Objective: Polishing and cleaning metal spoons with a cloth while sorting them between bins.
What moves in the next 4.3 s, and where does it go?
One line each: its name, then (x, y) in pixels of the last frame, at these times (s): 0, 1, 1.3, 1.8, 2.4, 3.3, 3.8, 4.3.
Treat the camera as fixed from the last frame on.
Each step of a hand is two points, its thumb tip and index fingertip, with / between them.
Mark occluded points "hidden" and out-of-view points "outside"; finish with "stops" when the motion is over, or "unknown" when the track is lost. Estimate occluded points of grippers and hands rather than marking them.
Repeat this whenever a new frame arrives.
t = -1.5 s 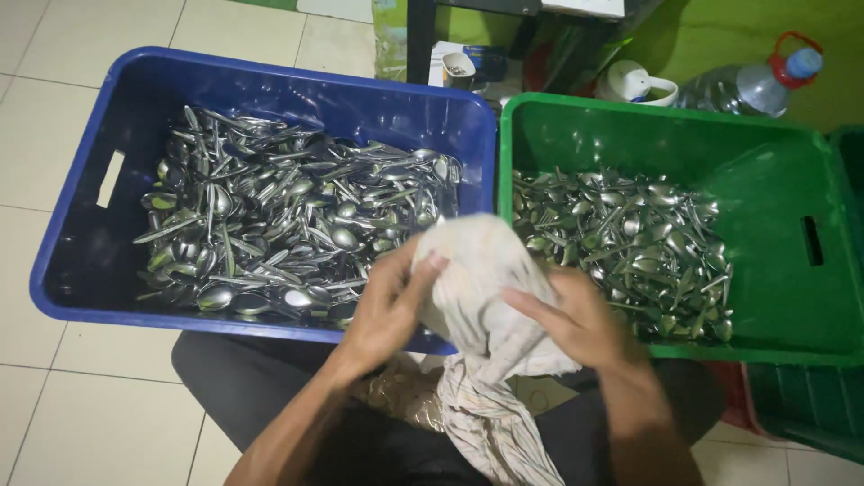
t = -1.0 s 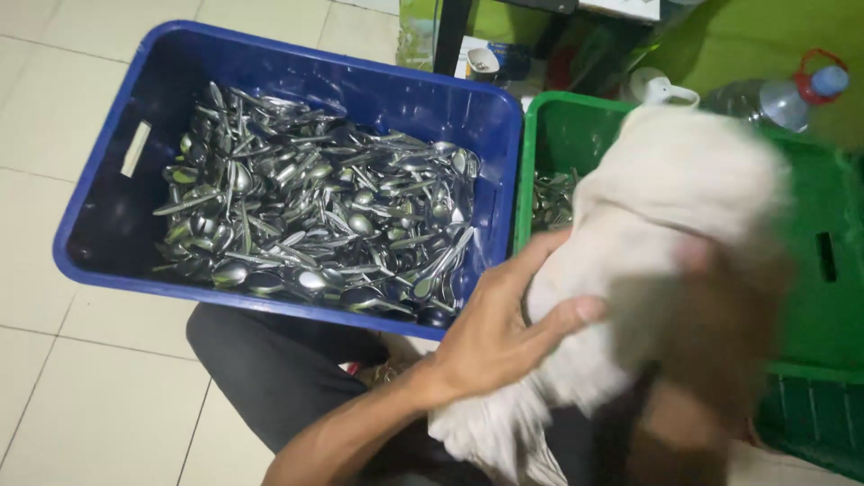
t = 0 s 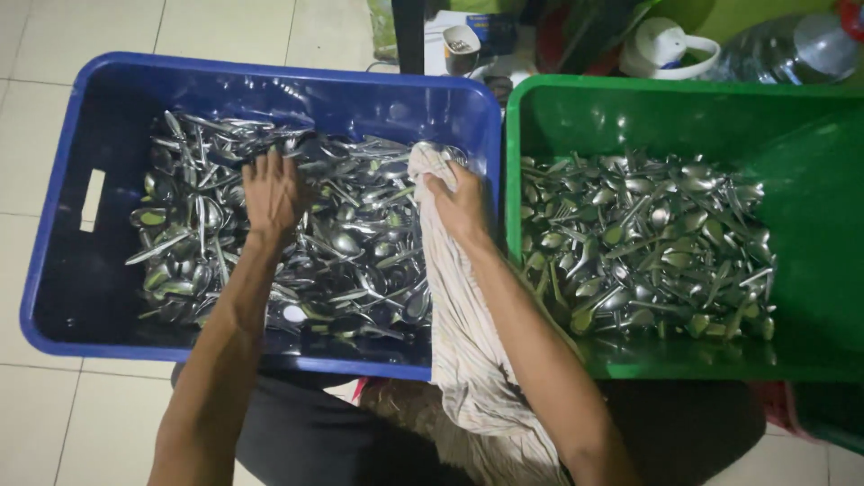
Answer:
white striped cloth: (470, 331) (476, 357) (479, 353) (479, 354) (478, 364) stops
metal spoon: hidden (372, 190) (361, 184) (447, 120) (343, 177) (403, 195) (410, 219) (393, 259)
left hand: (293, 181)/(289, 167) (369, 174)/(365, 195) (358, 171)/(359, 193) (445, 247)/(427, 268) (347, 184)/(375, 186) (398, 222)/(416, 225) (407, 222)/(414, 218) (389, 208)/(400, 196)
right hand: (428, 181)/(432, 173) (396, 221)/(403, 226) (402, 228)/(411, 236) (454, 171)/(449, 184) (397, 232)/(398, 236) (454, 163)/(453, 151) (441, 167)/(440, 155) (407, 186)/(407, 178)

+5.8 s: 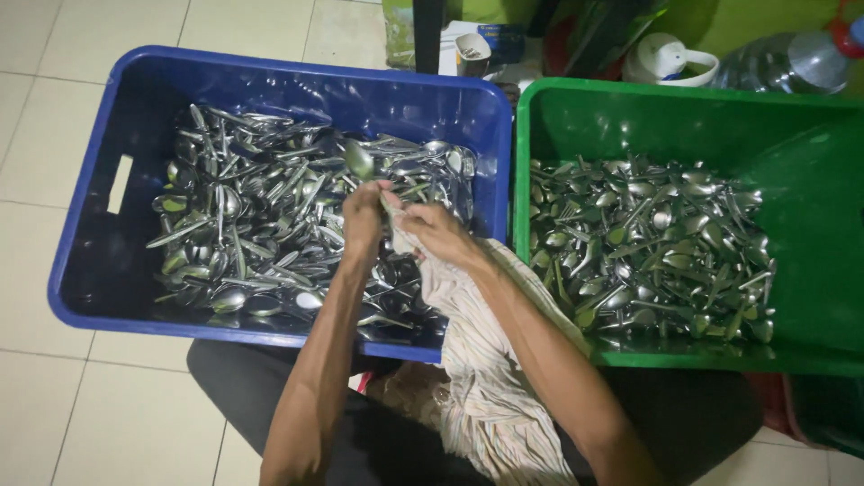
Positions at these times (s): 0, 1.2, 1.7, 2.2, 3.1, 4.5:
metal spoon: (369, 174) (433, 193) (392, 207) (371, 206) (411, 202) (392, 190)
left hand: (368, 186)/(387, 184) (426, 206)/(427, 207) (373, 180)/(403, 175) (348, 173)/(373, 180) (400, 207)/(415, 218) (375, 170)/(394, 160)
right hand: (396, 225)/(396, 229) (436, 179)/(441, 179) (413, 206)/(403, 192) (388, 247)/(399, 250) (421, 182)/(419, 180) (397, 216)/(390, 219)

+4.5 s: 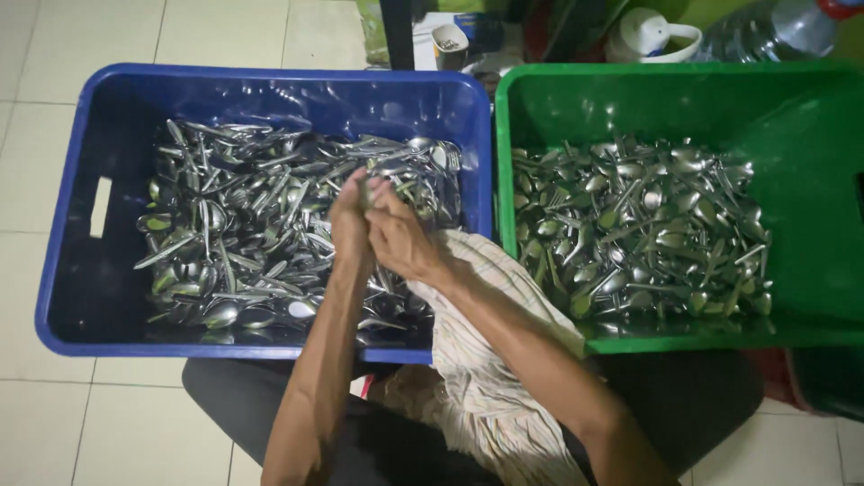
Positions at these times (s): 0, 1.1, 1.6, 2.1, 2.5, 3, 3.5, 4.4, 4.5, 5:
white striped cloth: (489, 354) (492, 361) (490, 358) (480, 344) (482, 359) (486, 370) (476, 357) (479, 366) stops
metal spoon: (365, 197) (338, 188) hidden hidden hidden hidden hidden hidden hidden hidden
metal spoon: hidden hidden hidden hidden hidden (332, 228) (354, 250) (330, 224) (344, 231) (361, 233)
left hand: (343, 180)/(363, 167) (285, 166)/(303, 143) (374, 181)/(375, 172) (378, 176)/(384, 157) (336, 198)/(340, 206) (335, 223)/(341, 231) (337, 235)/(342, 240) (303, 199)/(337, 190) (319, 200)/(361, 192) (328, 204)/(364, 196)
right hand: (373, 223)/(368, 226) (391, 259)/(391, 262) (394, 271)/(391, 272) (395, 258)/(389, 261) (397, 207)/(395, 202) (379, 204)/(382, 201) (377, 213)/(371, 202) (375, 247)/(372, 238) (375, 240)/(368, 232) (376, 253)/(372, 251)

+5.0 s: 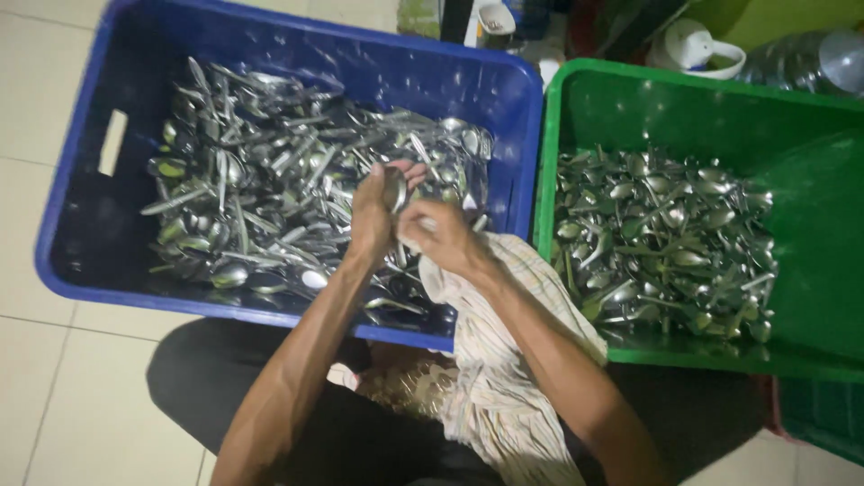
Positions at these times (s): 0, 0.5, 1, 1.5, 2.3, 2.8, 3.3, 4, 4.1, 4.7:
white striped cloth: (497, 356) (497, 335) (498, 350) (495, 355) (502, 357) (508, 359) (500, 357) (495, 348) (495, 355) (496, 355)
metal spoon: (396, 200) (454, 164) (450, 167) (378, 192) (385, 199) (352, 194) (392, 211) (352, 190) (370, 192) (338, 179)
left hand: (369, 164)/(405, 163) (431, 186)/(448, 192) (434, 238)/(430, 259) (383, 194)/(389, 168) (362, 171)/(403, 163) (316, 153)/(322, 146) (375, 162)/(414, 159) (353, 167)/(357, 160) (373, 165)/(365, 166) (312, 152)/(326, 133)
right hand: (406, 223)/(402, 220) (452, 161)/(452, 156) (449, 159)/(450, 163) (404, 204)/(394, 181) (400, 200)/(388, 180) (384, 227)/(378, 216) (395, 197)/(394, 198) (436, 184)/(429, 170) (405, 196)/(400, 172) (394, 231)/(391, 225)

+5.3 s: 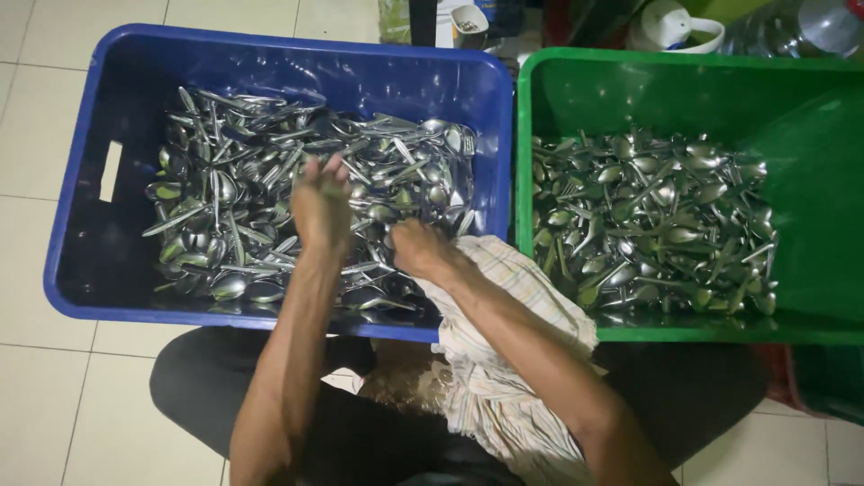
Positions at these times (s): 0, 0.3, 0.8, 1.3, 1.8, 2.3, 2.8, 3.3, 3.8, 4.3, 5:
white striped cloth: (502, 362) (501, 354) (503, 320) (498, 334) (485, 328) (486, 334) (484, 326) (476, 324) (480, 332) (479, 333) (474, 341)
metal spoon: (332, 194) (657, 108) hidden hidden hidden hidden hidden hidden hidden hidden hidden
metal spoon: hidden hidden hidden hidden (355, 196) (381, 202) (390, 172) (411, 163) (406, 168) (405, 172) (357, 188)
left hand: (317, 158)/(333, 150) (501, 124)/(497, 81) (411, 163)/(413, 153) (425, 164)/(419, 128) (354, 207)/(358, 200) (378, 212)/(386, 215) (372, 209)/(388, 217) (394, 205)/(404, 208) (389, 195)/(387, 197) (394, 201)/(391, 194) (353, 162)/(376, 168)
right hand: (407, 249)/(402, 244) (405, 253)/(404, 255) (398, 249)/(394, 248) (397, 251)/(397, 252) (418, 173)/(410, 158) (398, 174)/(398, 177) (444, 155)/(440, 146) (404, 180)/(406, 167) (399, 186)/(404, 182) (394, 191)/(400, 185) (380, 227)/(377, 227)

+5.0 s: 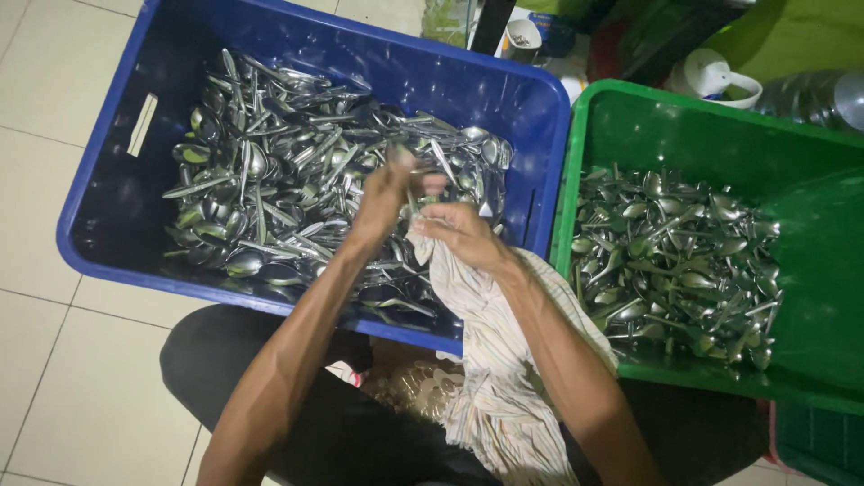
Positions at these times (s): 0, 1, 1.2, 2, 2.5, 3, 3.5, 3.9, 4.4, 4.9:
metal spoon: (405, 182) (425, 199) (415, 179) (459, 222) (427, 213) (418, 202) (411, 173) (435, 197) (448, 236) (420, 207)
left hand: (408, 156)/(427, 165) (414, 201)/(435, 206) (412, 193)/(427, 195) (445, 205)/(447, 197) (405, 180)/(424, 169) (410, 166)/(426, 167) (415, 183)/(434, 187) (430, 196)/(441, 209) (447, 216)/(449, 241) (412, 166)/(425, 185)
right hand: (420, 225)/(415, 224) (474, 179)/(479, 162) (490, 186)/(488, 178) (454, 184)/(459, 169) (442, 189)/(436, 179) (422, 206)/(415, 206) (421, 220)/(424, 229) (444, 189)/(441, 174) (443, 195)/(441, 184) (434, 201)/(422, 207)

